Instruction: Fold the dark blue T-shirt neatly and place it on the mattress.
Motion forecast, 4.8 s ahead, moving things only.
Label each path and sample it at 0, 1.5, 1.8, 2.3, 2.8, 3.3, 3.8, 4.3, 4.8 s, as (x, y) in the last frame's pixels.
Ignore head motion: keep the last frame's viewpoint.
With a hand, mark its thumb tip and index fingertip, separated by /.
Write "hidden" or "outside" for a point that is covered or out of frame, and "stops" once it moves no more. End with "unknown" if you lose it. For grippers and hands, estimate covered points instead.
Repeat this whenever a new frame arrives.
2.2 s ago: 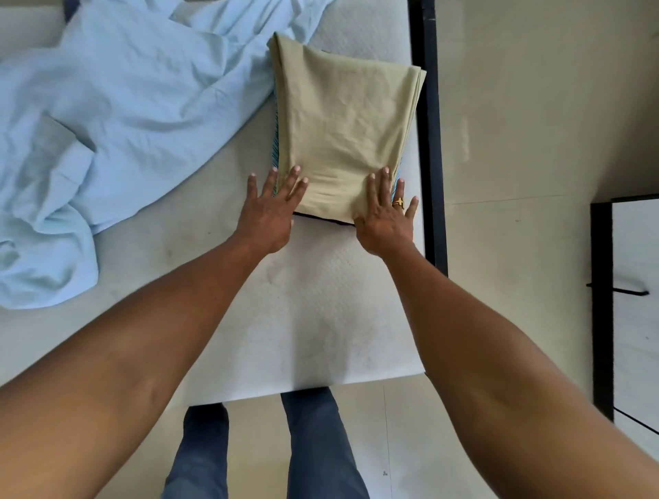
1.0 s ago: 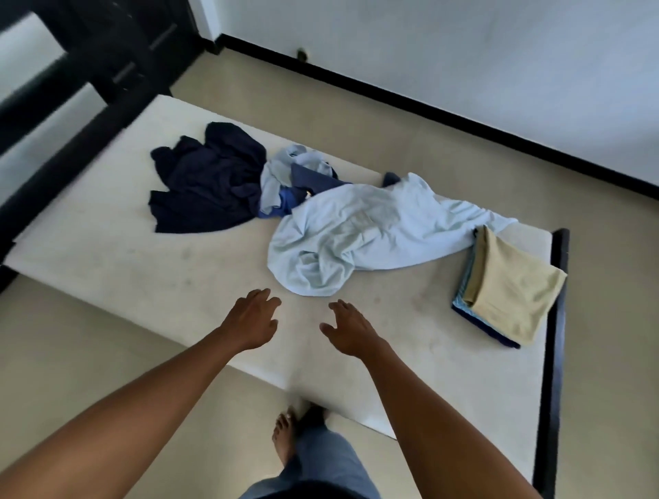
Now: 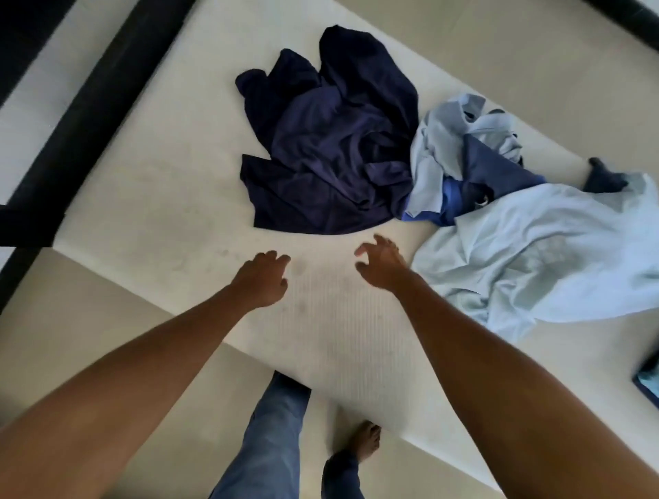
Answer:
dark blue T-shirt: (329, 139) (481, 341) (534, 342) (568, 336) (534, 449) (432, 349) (469, 294) (542, 366) (497, 386)

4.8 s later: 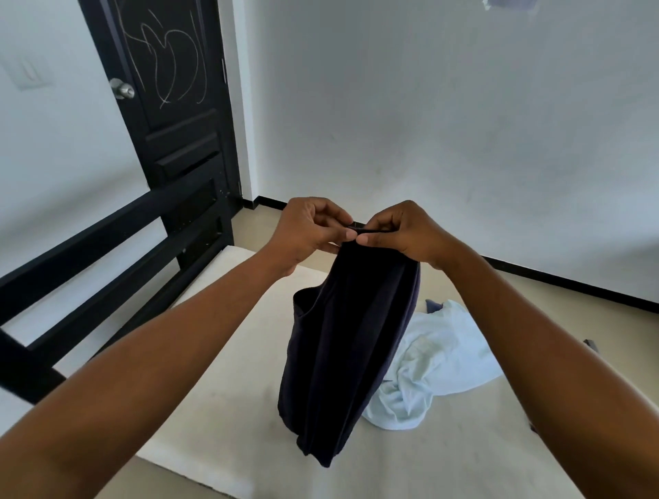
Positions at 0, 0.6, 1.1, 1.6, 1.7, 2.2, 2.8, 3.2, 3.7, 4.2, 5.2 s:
dark blue T-shirt: (345, 340) (356, 311) (359, 306) (350, 292) (341, 294) (308, 284) (316, 301) (325, 295) (342, 292) (345, 279) (332, 302)
left hand: (349, 235)/(341, 226) (290, 305)/(283, 297) (273, 299)/(270, 298) (245, 230)/(250, 235) (245, 209)/(251, 213) (231, 193)/(238, 196) (219, 263)/(215, 260) (233, 246)/(237, 252) (246, 233)/(252, 236) (256, 225)/(244, 222) (241, 250)/(249, 262)
right hand: (360, 237)/(363, 241) (391, 222)/(391, 224) (426, 199)/(425, 200) (436, 209)/(436, 213) (433, 229)/(434, 232) (433, 228)/(430, 234) (402, 207)/(395, 215) (399, 187)/(391, 194) (418, 175)/(411, 182) (418, 161)/(409, 170) (422, 197)/(415, 206)

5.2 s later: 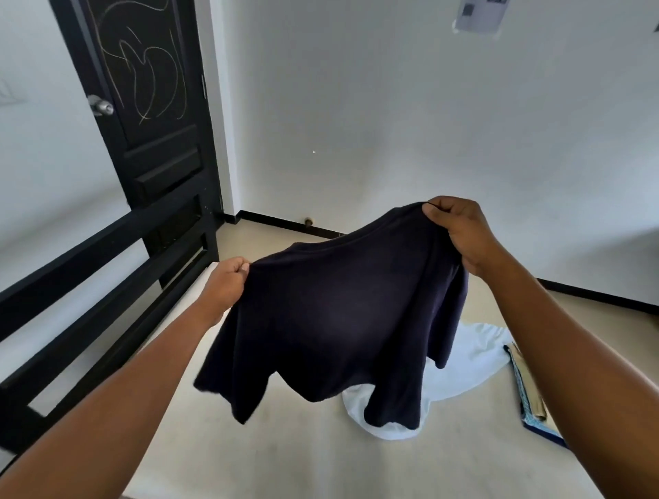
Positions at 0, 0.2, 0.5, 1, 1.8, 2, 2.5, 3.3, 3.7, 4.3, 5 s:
dark blue T-shirt: (342, 314) (357, 306) (373, 315) (359, 330) (341, 330) (340, 331) (341, 337) (333, 335) (340, 339) (317, 338) (315, 334)
left hand: (244, 266)/(253, 278) (266, 269)/(265, 274) (248, 318)/(251, 315) (237, 286)/(249, 288) (364, 268)/(359, 267) (348, 254)/(338, 265) (312, 255)/(310, 265) (311, 248)/(317, 251) (313, 248)/(318, 249) (307, 250)/(310, 250) (293, 242)/(299, 244)
right hand: (426, 208)/(419, 218) (443, 202)/(435, 212) (439, 217)/(432, 226) (454, 235)/(448, 243) (382, 258)/(379, 261) (384, 318)/(398, 319) (416, 276)/(420, 287) (399, 336)/(427, 322) (382, 325)/(399, 329) (379, 345)/(392, 333) (396, 304)/(401, 303)

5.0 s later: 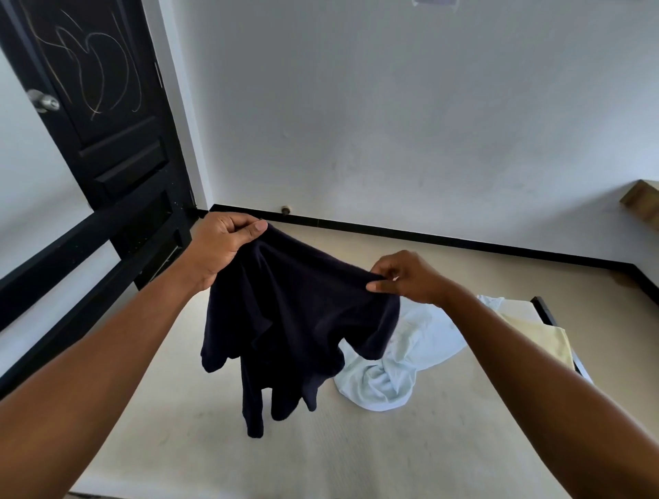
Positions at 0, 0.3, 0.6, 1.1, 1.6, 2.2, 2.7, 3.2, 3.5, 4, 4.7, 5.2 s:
dark blue T-shirt: (293, 314) (309, 311) (309, 312) (273, 322) (253, 443) (206, 362) (213, 341) (218, 348) (220, 349) (223, 350) (228, 352) (233, 351)
left hand: (263, 226)/(269, 228) (261, 256)/(261, 246) (178, 313)/(181, 302) (193, 274)/(199, 280) (196, 339)/(202, 350) (107, 280)/(110, 286) (155, 283)/(154, 285) (183, 306)/(182, 295) (212, 360)/(222, 356) (253, 435)/(247, 431) (261, 429)/(257, 439) (275, 460)/(276, 464)
right hand: (371, 278)/(376, 276) (379, 233)/(390, 234) (426, 214)/(433, 228) (356, 248)/(360, 256) (310, 349)/(312, 355) (311, 273)/(316, 277) (291, 276)/(292, 281) (281, 311)/(293, 301) (286, 362)/(296, 360) (293, 433)/(296, 430) (278, 444)/(278, 443) (323, 448)/(328, 446)

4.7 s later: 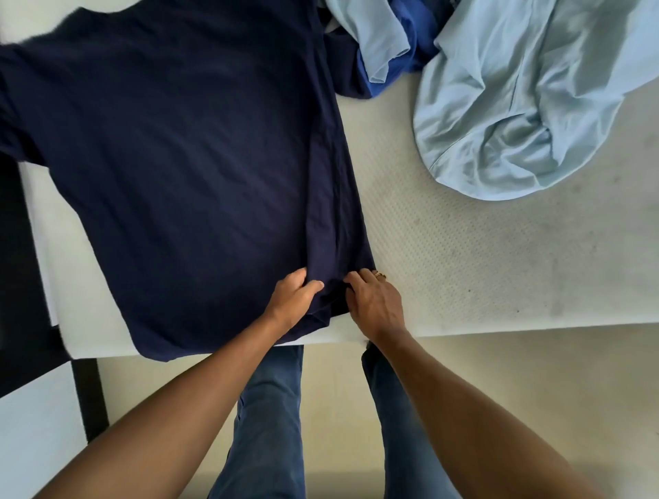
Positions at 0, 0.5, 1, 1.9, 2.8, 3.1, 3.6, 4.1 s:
dark blue T-shirt: (201, 165) (208, 164) (203, 168) (195, 151) (184, 156) (193, 167) (192, 174) (189, 171)
left hand: (320, 281)/(317, 288) (356, 317)/(357, 316) (299, 241)/(300, 226) (219, 87)/(209, 43) (167, 95)/(170, 75) (190, 89)/(190, 83) (201, 87)/(213, 118) (199, 108)/(229, 144)
right hand: (350, 287)/(349, 282) (424, 279)/(429, 272) (403, 249)/(412, 241) outside (279, 19)/(283, 12) (255, 11)/(268, 0) (339, 122)/(352, 114) (364, 216)/(381, 212)

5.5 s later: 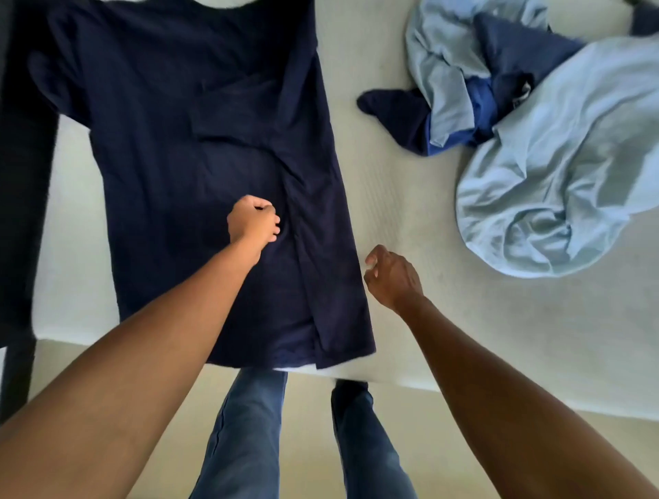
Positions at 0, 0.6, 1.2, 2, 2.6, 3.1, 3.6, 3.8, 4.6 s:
dark blue T-shirt: (221, 180) (218, 176) (215, 165) (226, 176) (233, 191) (237, 194) (233, 189) (217, 176) (215, 174)
left hand: (263, 208)/(269, 203) (248, 77)/(240, 62) (181, 56)/(172, 61) (203, 118)/(196, 120) (157, 104)/(144, 103) (135, 72)/(133, 74) (155, 90)/(150, 88) (163, 49)/(155, 45) (252, 121)/(244, 142)
right hand: (369, 266)/(370, 255) outside outside (327, 73)/(334, 67) (307, 163)/(310, 145) (225, 155)/(219, 136) (220, 146)/(216, 131) (255, 121)/(254, 106) (300, 119)/(310, 102)

